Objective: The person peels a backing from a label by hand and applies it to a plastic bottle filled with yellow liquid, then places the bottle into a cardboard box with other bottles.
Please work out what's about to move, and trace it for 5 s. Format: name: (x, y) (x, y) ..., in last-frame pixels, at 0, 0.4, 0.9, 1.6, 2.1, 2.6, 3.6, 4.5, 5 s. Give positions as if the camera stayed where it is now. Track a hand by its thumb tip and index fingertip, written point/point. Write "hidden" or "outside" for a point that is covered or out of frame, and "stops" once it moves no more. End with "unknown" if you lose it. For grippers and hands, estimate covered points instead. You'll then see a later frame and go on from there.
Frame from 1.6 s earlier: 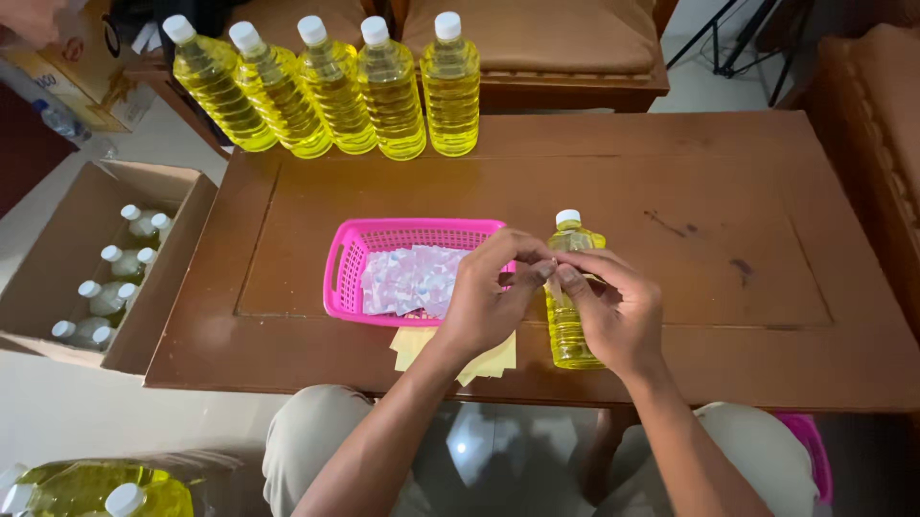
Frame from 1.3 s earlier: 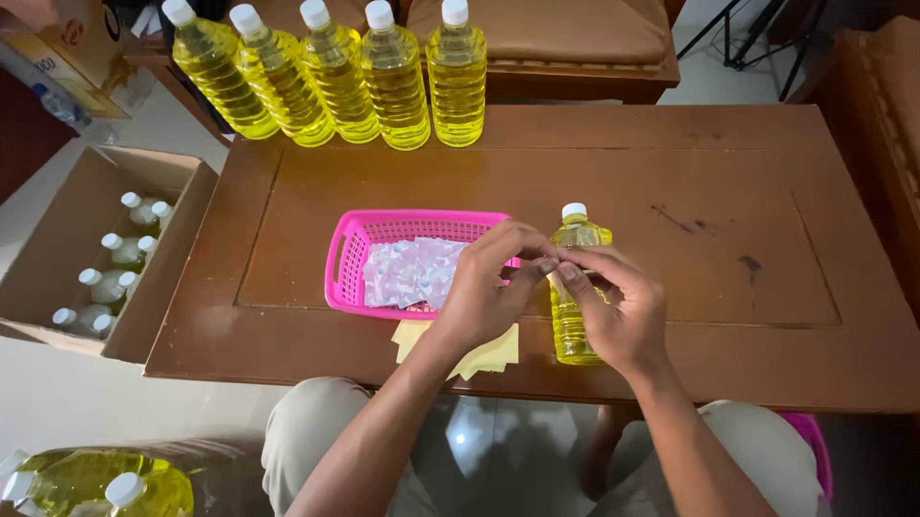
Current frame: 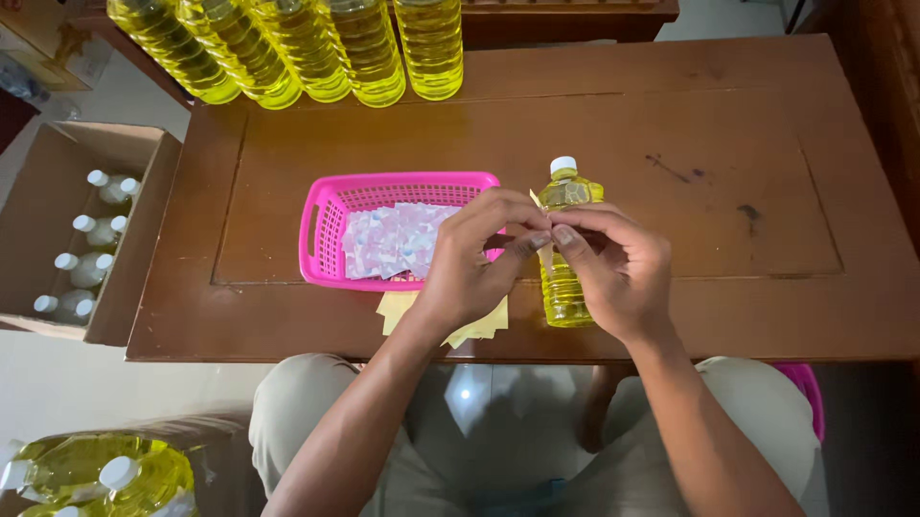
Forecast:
yellow label backing paper: (545, 241) (542, 253) (541, 254) stops

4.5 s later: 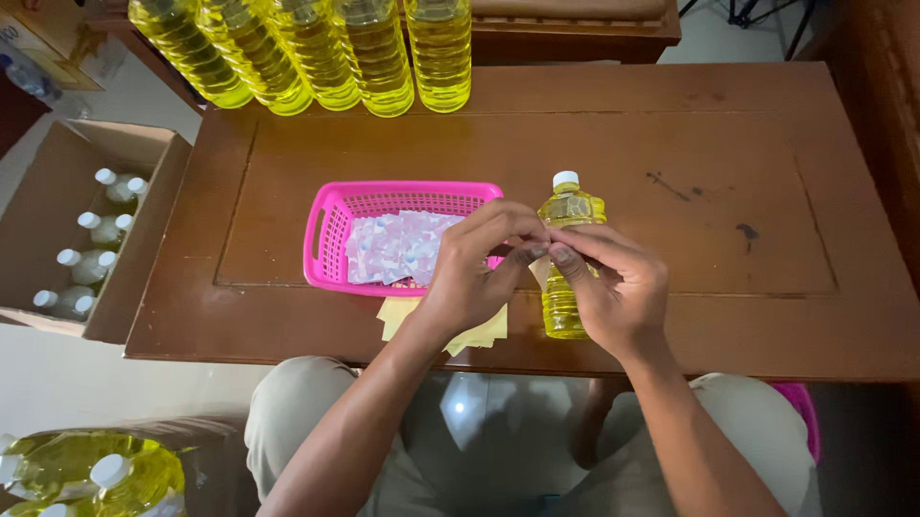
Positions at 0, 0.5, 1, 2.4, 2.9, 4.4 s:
pastel printed sticker label: (543, 263) (542, 264) (543, 262) (551, 242) (546, 255) (544, 266)
yellow label backing paper: (540, 267) (539, 269) (540, 268) (545, 236) (544, 261) (541, 271)

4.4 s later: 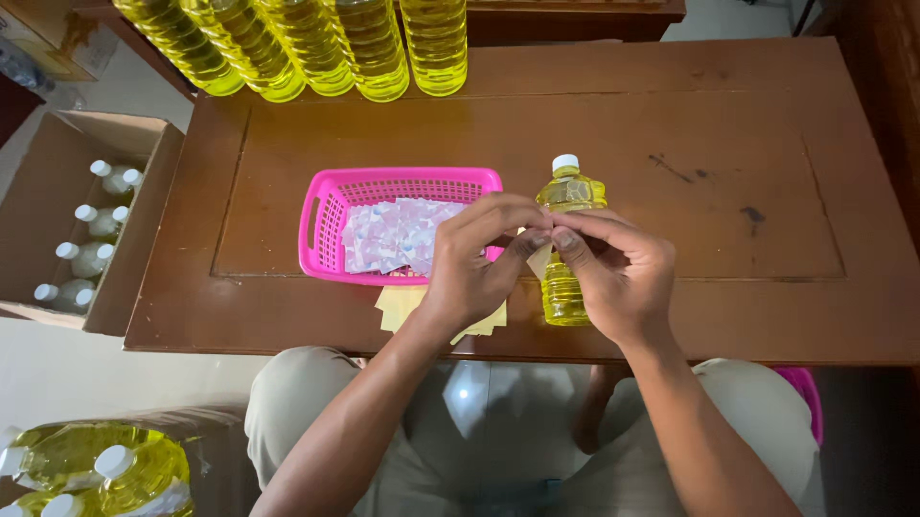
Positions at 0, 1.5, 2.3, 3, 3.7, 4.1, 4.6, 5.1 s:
pastel printed sticker label: (542, 253) (545, 218) (549, 232) (544, 253) (543, 258) stops
yellow label backing paper: (539, 258) (534, 205) (545, 229) (542, 259) (541, 263) stops
left hand: (547, 230)/(551, 227) (551, 236)/(558, 231) (549, 234)/(556, 228) (546, 235)/(549, 233) (544, 235)/(545, 233) stops
right hand: (555, 228)/(552, 218) (565, 233)/(562, 226) (560, 235)/(557, 219) (555, 234)/(553, 226) (547, 238)/(544, 231) stops

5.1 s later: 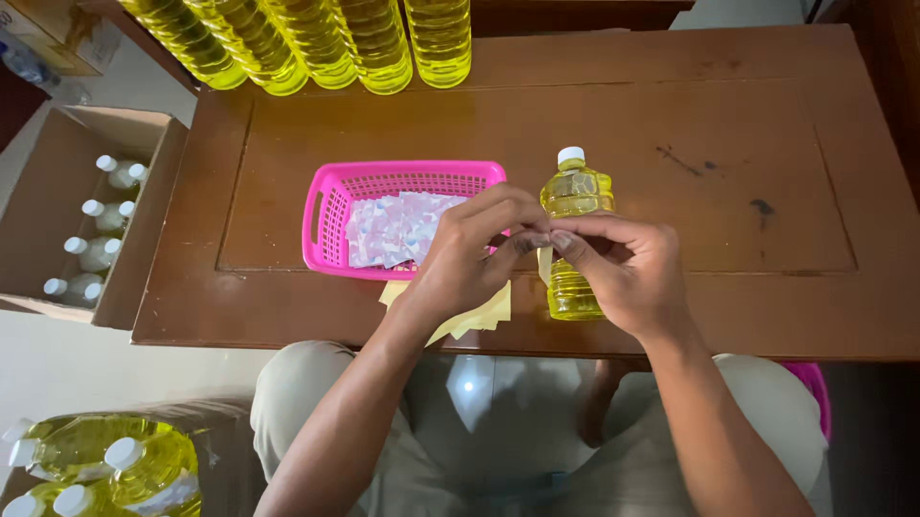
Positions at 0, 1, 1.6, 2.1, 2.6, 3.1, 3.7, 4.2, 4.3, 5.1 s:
pastel printed sticker label: (546, 254) (548, 253) (547, 256) (548, 254) (552, 238) (556, 214) (556, 215) (567, 196) (571, 190) (560, 204)
yellow label backing paper: (543, 258) (545, 258) (544, 260) (545, 258) (549, 245) (552, 208) (552, 210) (567, 192) (573, 186) (553, 202)
left hand: (545, 229)/(547, 231) (549, 229)/(548, 230) (544, 230)/(545, 231) (547, 230)/(548, 230) (550, 227)/(547, 230) (552, 228)/(554, 229) (552, 231)/(551, 231) (553, 225)/(550, 210) (555, 228)/(550, 207) (525, 218)/(533, 201)
right hand: (552, 237)/(549, 227) (554, 232)/(550, 227) (552, 236)/(549, 229) (556, 232)/(551, 225) (551, 229)/(550, 215) (567, 221)/(565, 214) (569, 223)/(568, 215) (554, 226)/(560, 213) (552, 222)/(559, 210) (563, 225)/(556, 205)

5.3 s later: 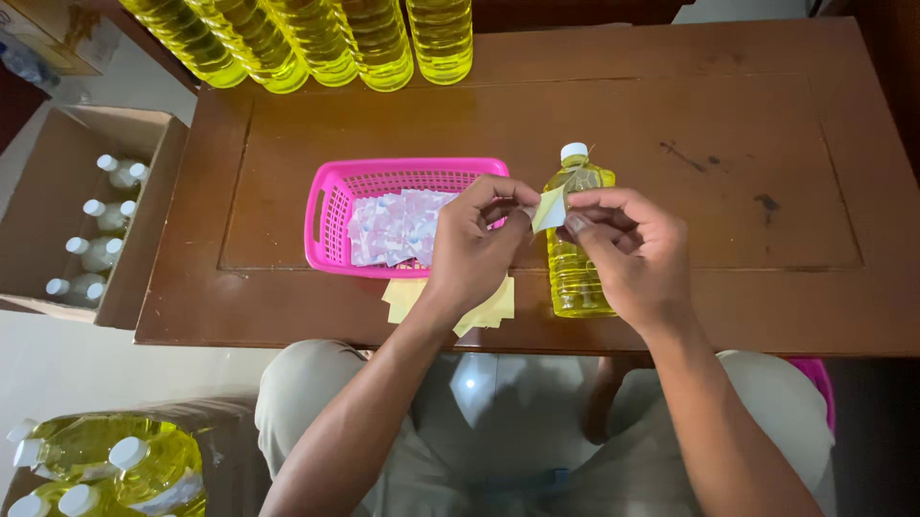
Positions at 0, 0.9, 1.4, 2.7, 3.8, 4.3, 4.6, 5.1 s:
pastel printed sticker label: (559, 205) (576, 182) (567, 185) (556, 204) (561, 206) (571, 210) (567, 227) (574, 220)
yellow label backing paper: (549, 204) (570, 186) (564, 178) (535, 196) (508, 181) (507, 187) (493, 216) (481, 213)
left hand: (521, 213)/(531, 195) (543, 215)/(545, 195) (535, 212)/(533, 192) (505, 203)/(524, 191) (495, 196)/(510, 178) (497, 200)/(505, 179) (480, 228)/(483, 205) (470, 228)/(463, 193)
right hand: (569, 221)/(564, 199) (561, 220)/(568, 213) (562, 220)/(570, 209) (581, 218)/(580, 202) (600, 209)/(595, 195) (618, 218)/(612, 205) (619, 236)/(615, 225) (626, 232)/(622, 223)

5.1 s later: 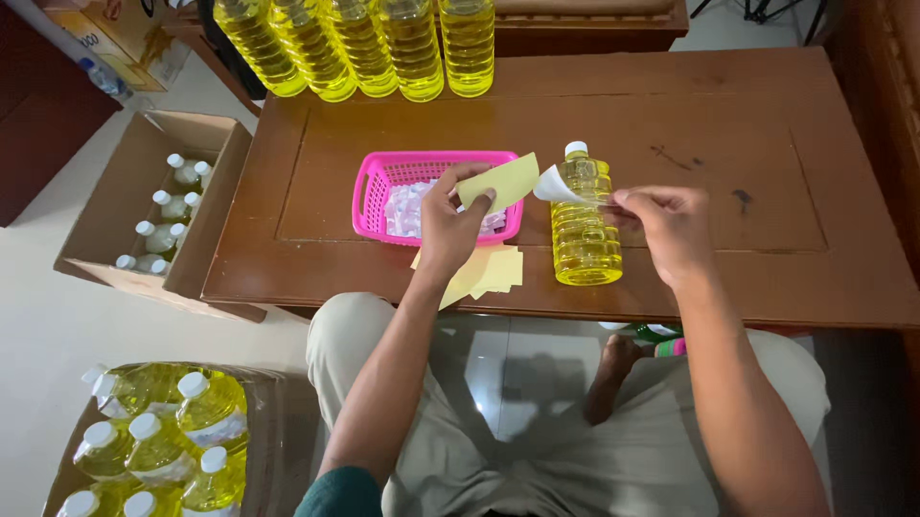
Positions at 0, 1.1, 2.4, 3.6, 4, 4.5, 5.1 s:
pastel printed sticker label: (571, 191) (572, 207) (611, 161) (588, 175) stops
yellow label backing paper: (497, 184) (469, 265) (488, 257) stops
left hand: (489, 195)/(484, 166) (465, 268)/(476, 264) (569, 208)/(563, 156) (567, 212)/(565, 164) stops
right hand: (611, 199)/(609, 193) (605, 200)/(610, 195) (649, 149)/(651, 143) (620, 164)/(617, 159) stops

